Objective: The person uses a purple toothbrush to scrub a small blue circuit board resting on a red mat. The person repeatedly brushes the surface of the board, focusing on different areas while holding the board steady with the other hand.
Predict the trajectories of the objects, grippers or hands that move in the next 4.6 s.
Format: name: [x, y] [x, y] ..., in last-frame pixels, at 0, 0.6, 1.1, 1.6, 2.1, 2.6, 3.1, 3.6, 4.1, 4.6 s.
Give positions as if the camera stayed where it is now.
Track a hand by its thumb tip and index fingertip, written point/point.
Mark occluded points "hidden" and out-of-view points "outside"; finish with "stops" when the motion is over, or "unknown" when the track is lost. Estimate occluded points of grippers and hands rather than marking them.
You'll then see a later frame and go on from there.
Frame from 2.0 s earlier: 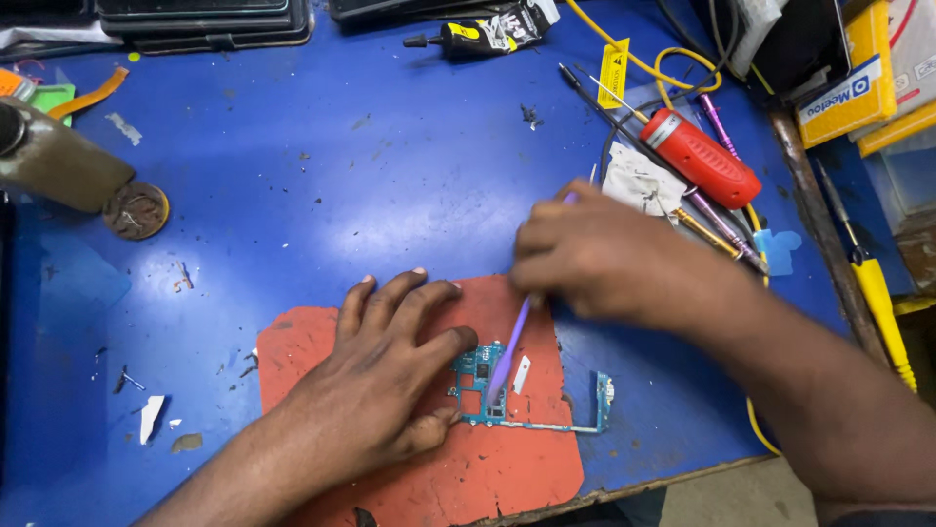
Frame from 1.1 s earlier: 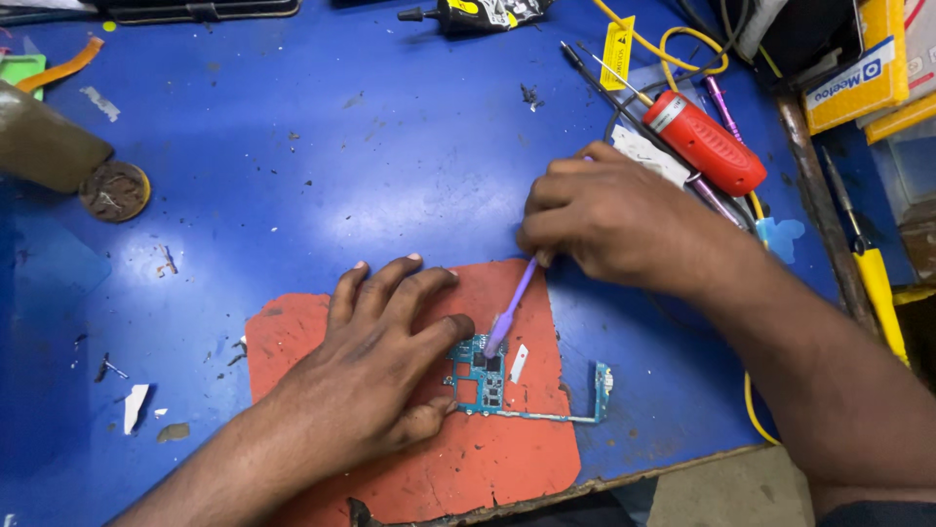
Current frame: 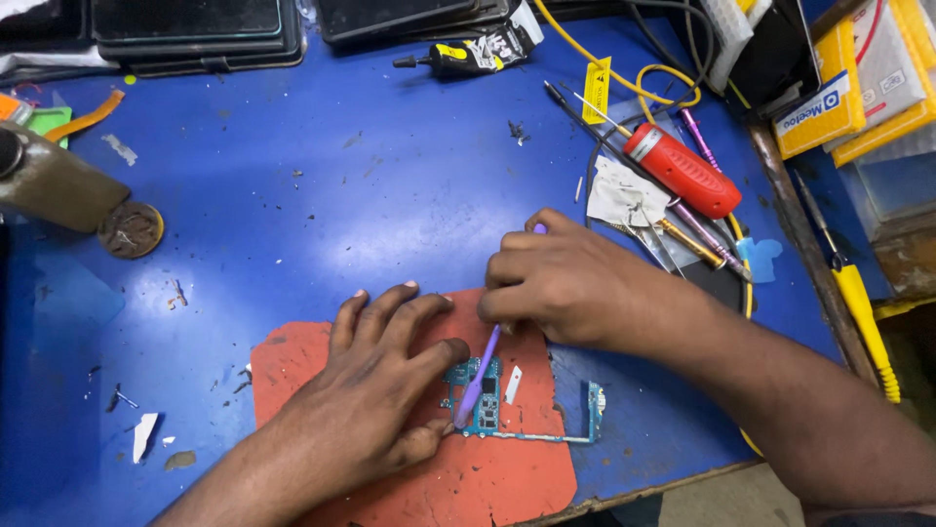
purple toothbrush: [486, 359] [490, 348] [487, 350] [494, 338] [499, 360] [507, 348] [503, 338] [491, 350] [497, 333] [483, 345]

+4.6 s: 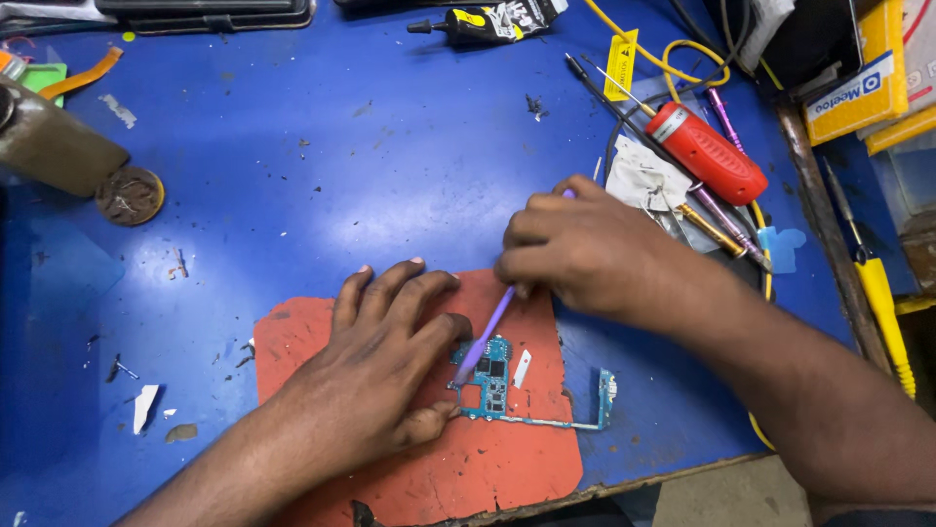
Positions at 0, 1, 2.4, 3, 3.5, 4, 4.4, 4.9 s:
purple toothbrush: [493, 322] [502, 353] [502, 351] [492, 355] [516, 309] [516, 311] [508, 337] [503, 351]
left hand: [445, 412]/[465, 330] [439, 412]/[464, 326] [440, 413]/[463, 325] [424, 408]/[462, 325] [442, 408]/[469, 324] [434, 409]/[461, 328] stops
right hand: [544, 272]/[525, 275] [547, 298]/[537, 295] [543, 303]/[522, 302] [541, 297]/[529, 288] [559, 277]/[540, 280] [552, 279]/[537, 279] [552, 296]/[533, 294] [545, 313]/[534, 305]

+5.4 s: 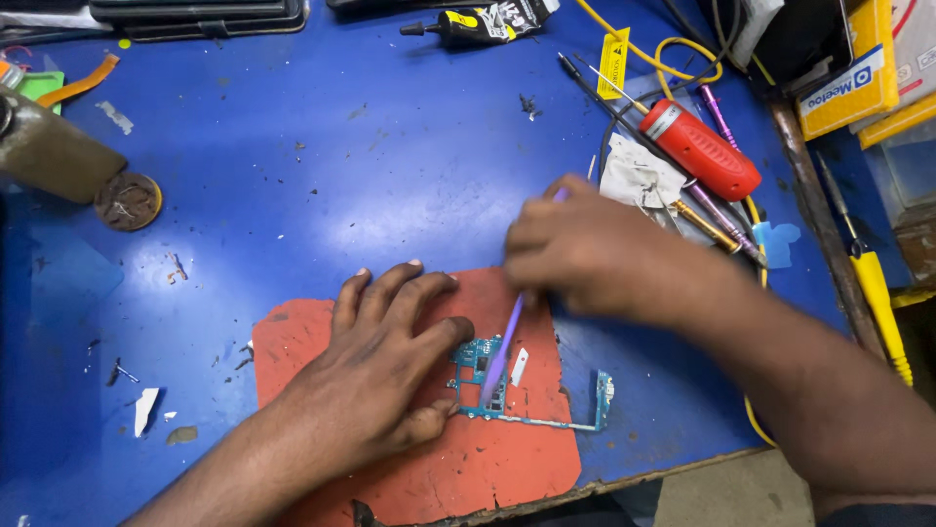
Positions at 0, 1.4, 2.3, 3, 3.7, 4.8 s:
purple toothbrush: [509, 334] [497, 341] [514, 293] [510, 295] [502, 332] [496, 373]
right hand: [537, 295]/[521, 298] [541, 290]/[519, 287] [536, 273]/[527, 266] [535, 267]/[529, 265] [546, 289]/[524, 285] [536, 316]/[528, 307]

